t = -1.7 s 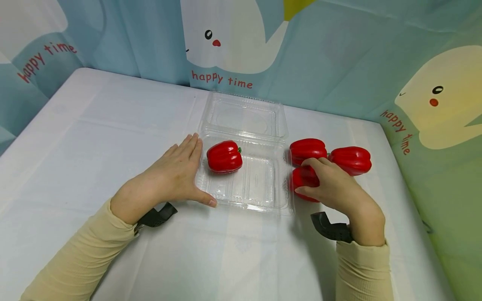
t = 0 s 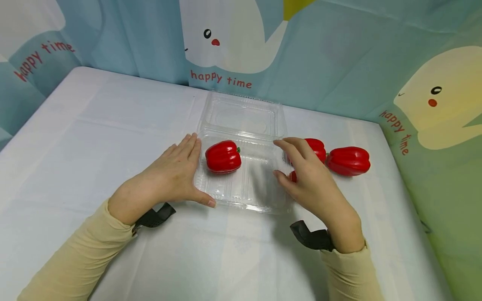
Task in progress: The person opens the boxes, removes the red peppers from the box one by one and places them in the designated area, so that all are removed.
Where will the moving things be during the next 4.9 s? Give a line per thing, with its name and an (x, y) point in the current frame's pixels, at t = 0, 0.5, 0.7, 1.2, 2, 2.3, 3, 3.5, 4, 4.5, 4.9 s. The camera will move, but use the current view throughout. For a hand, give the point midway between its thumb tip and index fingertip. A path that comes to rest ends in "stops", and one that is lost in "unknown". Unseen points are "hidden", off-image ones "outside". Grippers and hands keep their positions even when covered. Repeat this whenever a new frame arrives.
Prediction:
red bell pepper: (223, 156) (223, 156) (223, 156) (223, 156) (229, 165) (237, 169) (250, 172) (251, 174) (251, 172) (259, 167) (277, 164)
right hand: (285, 159) (253, 161) (242, 162) (233, 163) (236, 168) (244, 171) (256, 174) (249, 177) (251, 174) (258, 166) (272, 163)

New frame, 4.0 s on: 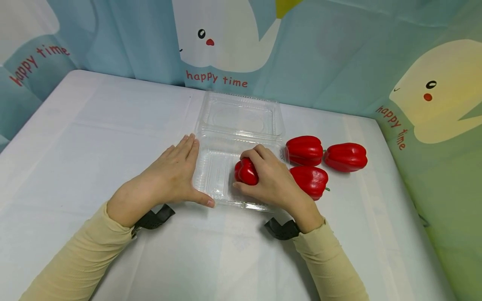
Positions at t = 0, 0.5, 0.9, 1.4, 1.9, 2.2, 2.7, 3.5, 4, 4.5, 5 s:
red bell pepper: (249, 171) (256, 165) (273, 162) (301, 157) (323, 156) (333, 156) (346, 160) (349, 173) (345, 181) stops
right hand: (248, 172) (255, 164) (269, 161) (297, 156) (319, 152) (329, 151) (347, 157) (350, 174) (344, 185) stops

